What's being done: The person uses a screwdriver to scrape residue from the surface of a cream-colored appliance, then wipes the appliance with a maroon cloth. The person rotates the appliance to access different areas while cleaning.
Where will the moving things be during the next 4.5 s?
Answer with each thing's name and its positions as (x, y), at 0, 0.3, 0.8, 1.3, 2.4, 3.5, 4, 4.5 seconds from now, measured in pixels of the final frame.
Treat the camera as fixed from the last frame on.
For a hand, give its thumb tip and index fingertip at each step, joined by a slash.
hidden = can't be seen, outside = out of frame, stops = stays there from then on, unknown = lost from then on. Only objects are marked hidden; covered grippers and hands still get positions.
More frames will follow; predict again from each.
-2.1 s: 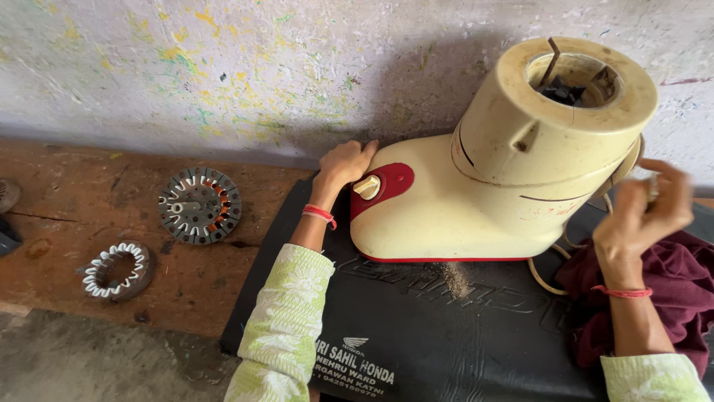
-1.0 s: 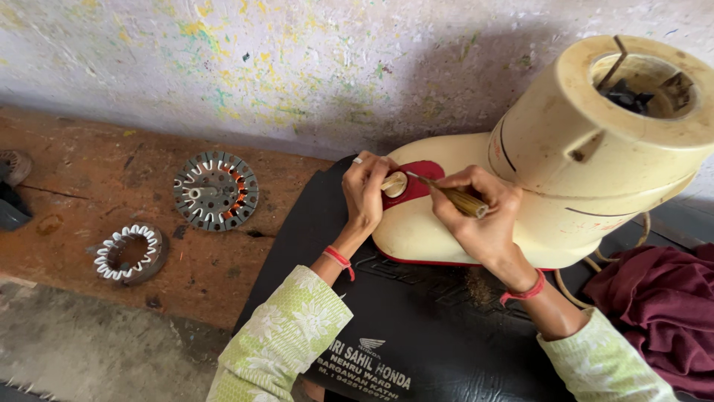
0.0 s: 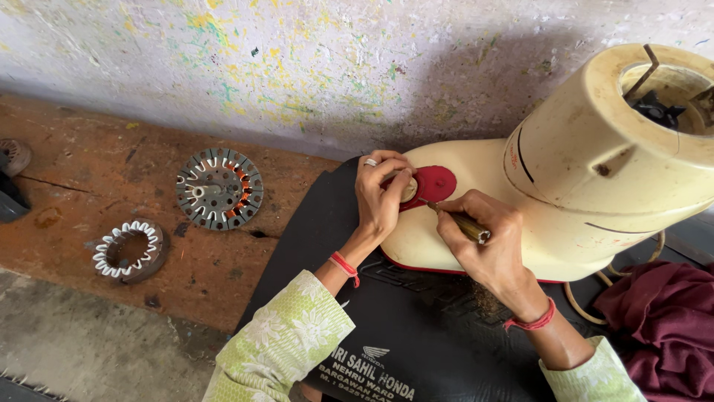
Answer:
yellow-handled screwdriver: (464, 224) (461, 228) (473, 221) (475, 207) (468, 195) (511, 238) (502, 237) (494, 229)
left hand: (407, 172)/(411, 171) (413, 172)/(402, 158) (414, 163)/(406, 155) (420, 173)/(421, 171) (425, 179)/(434, 172) (424, 178)/(426, 163) (443, 191)/(444, 172) (449, 201)/(452, 173)
right hand: (447, 214)/(444, 208) (449, 219)/(448, 210) (460, 217)/(457, 199) (459, 206)/(459, 193) (452, 197)/(447, 181) (493, 218)/(498, 219) (485, 221)/(491, 218) (478, 215)/(485, 204)

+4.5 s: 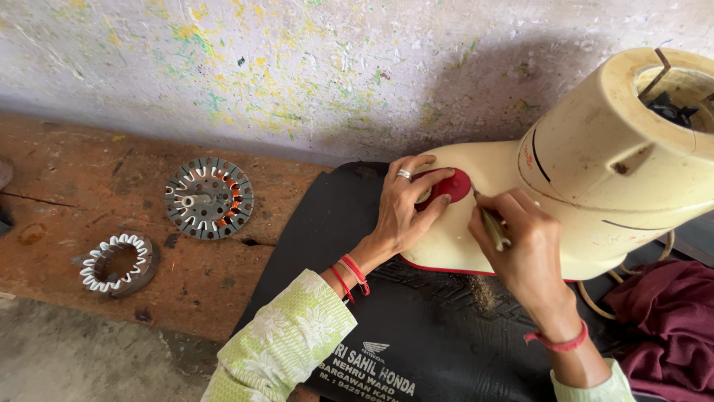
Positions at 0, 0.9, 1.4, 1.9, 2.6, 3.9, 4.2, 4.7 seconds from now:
yellow-handled screwdriver: (492, 224) (484, 194) (478, 156) (442, 126) (406, 149) (403, 147) (423, 151) (391, 153)
left hand: (446, 199)/(447, 171) (434, 193)/(437, 181) (440, 189)/(442, 162) (442, 152)/(440, 145) (430, 159)/(426, 151) (429, 159)/(427, 151) (443, 162)/(443, 158) (418, 163)/(413, 157)
right hand: (476, 211)/(482, 200) (467, 191)/(468, 178) (447, 167)/(462, 171) (485, 176)/(497, 149) (491, 233)/(493, 218) (489, 236)/(490, 224) stops

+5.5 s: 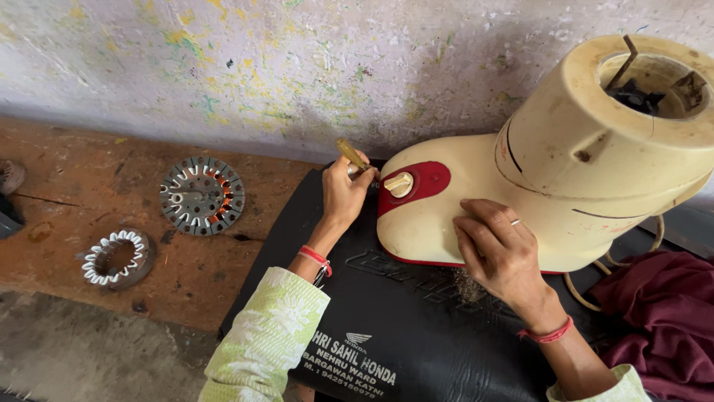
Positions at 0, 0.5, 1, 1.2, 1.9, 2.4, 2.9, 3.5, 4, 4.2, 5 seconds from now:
yellow-handled screwdriver: (356, 159) (475, 250) (528, 239) (563, 248) (659, 212) (623, 213) (623, 213) (618, 218) (606, 210) (616, 200) (538, 201)
left hand: (372, 166)/(368, 158) (454, 238)/(459, 219) (444, 214)/(444, 212) (452, 222)/(446, 209) (461, 243)/(463, 205) (460, 240)/(461, 208) (460, 238)/(462, 207) stops
right hand: (464, 229)/(461, 219) (440, 255)/(460, 213) (512, 229)/(517, 221) (551, 233)/(554, 220) (617, 198)/(623, 190) (582, 205)/(594, 193) (584, 204)/(595, 195) (584, 214)/(587, 200) (577, 211)/(579, 191) (581, 205)/(580, 188) (555, 210)/(524, 183)

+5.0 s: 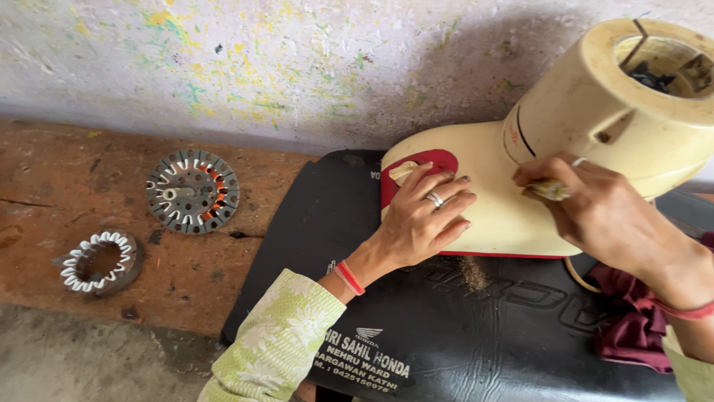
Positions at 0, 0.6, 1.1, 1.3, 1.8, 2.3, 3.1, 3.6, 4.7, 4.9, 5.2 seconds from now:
yellow-handled screwdriver: (546, 190) (640, 201) (581, 201) (530, 181) (514, 174) (481, 234) (442, 113) (449, 113) (524, 203) (465, 136) (454, 124)
left hand: (467, 224)/(469, 196) (469, 223)/(470, 197) (468, 223)/(470, 198) (468, 222)/(469, 197) (467, 220)/(467, 195) (485, 217)/(496, 196) (481, 126)/(478, 117) (484, 129)/(480, 122) (573, 217)/(574, 220) (514, 139)/(512, 130) (493, 132)/(492, 125)
right hand: (562, 198)/(533, 172) (605, 184)/(608, 177) (582, 210)/(562, 175) (551, 184)/(524, 159) (528, 168)/(509, 159) (485, 236)/(490, 207) outside outside/(712, 139) (702, 167)/(692, 151) (707, 166)/(699, 149) (706, 167)/(699, 150)

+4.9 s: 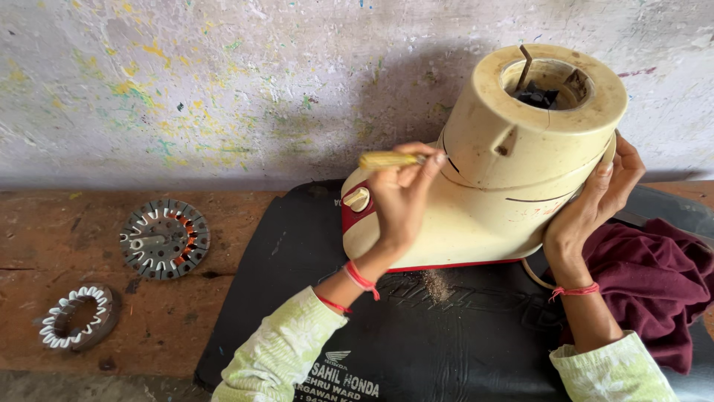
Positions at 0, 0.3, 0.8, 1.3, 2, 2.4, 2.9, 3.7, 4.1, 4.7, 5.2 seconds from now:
yellow-handled screwdriver: (397, 160) (393, 149) (386, 154) (390, 143) (390, 146) (388, 156) (388, 160) (391, 169) (388, 163) (392, 154) (392, 148)
left hand: (438, 158)/(437, 150) (428, 152)/(427, 146) (424, 159)/(418, 153) (427, 151)/(422, 146) (426, 154)/(421, 149) (428, 163)/(422, 161) (429, 163)/(423, 161) (433, 173)/(427, 168) (430, 171)/(426, 164) (427, 164)/(425, 157) (427, 163)/(424, 153)
right hand: (611, 162)/(608, 146) (611, 162)/(608, 147) (608, 161)/(605, 147) (612, 159)/(610, 140) (608, 159)/(607, 141) (605, 160)/(606, 142) (547, 203)/(592, 151) stops

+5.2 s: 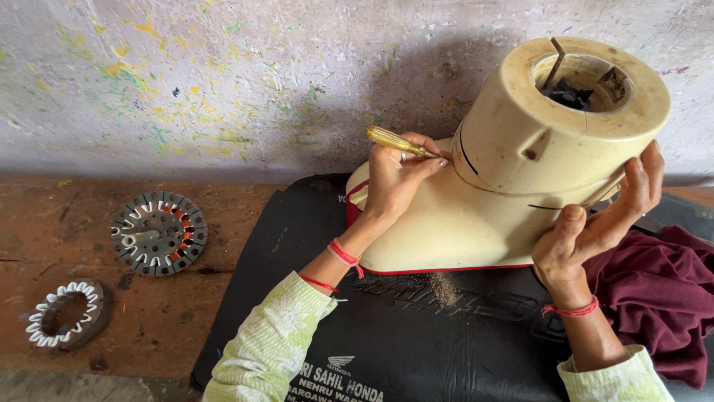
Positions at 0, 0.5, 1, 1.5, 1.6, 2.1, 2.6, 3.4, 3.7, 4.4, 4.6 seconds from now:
yellow-handled screwdriver: (403, 144) (406, 136) (407, 148) (529, 259) (528, 248) (567, 232) (587, 215) (600, 206) (602, 208) (599, 209) (594, 210)
left hand: (440, 161)/(437, 151) (441, 160)/(438, 151) (446, 168)/(441, 159) (496, 227)/(502, 215) (488, 219)/(497, 211) (501, 217)/(488, 138) (506, 239)/(466, 136) stops
right hand: (572, 208)/(633, 159) (572, 209)/(633, 163) (572, 209)/(635, 161) (498, 246)/(533, 208) (491, 235)/(512, 206) (541, 211)/(561, 197) (557, 189)/(567, 184) (573, 195)/(581, 179) (578, 200)/(591, 183) (573, 189)/(582, 182) (548, 174)/(563, 170)

